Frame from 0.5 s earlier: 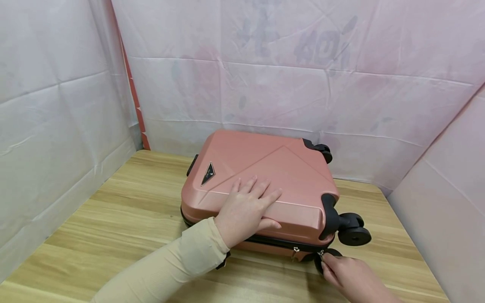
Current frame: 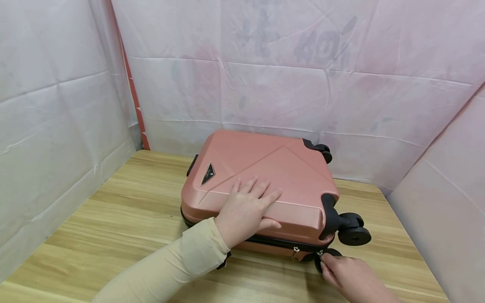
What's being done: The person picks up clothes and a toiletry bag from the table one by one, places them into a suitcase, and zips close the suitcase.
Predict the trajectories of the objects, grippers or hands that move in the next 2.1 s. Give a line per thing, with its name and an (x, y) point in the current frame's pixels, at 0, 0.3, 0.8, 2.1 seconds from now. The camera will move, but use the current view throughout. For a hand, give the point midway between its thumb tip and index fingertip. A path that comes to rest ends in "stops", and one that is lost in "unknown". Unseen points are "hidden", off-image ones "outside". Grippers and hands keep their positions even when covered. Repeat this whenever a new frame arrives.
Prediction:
metal suitcase zipper pull: (321, 253) (317, 255) (313, 254) (308, 253)
right hand: (334, 274) (330, 274) (326, 273) (320, 272)

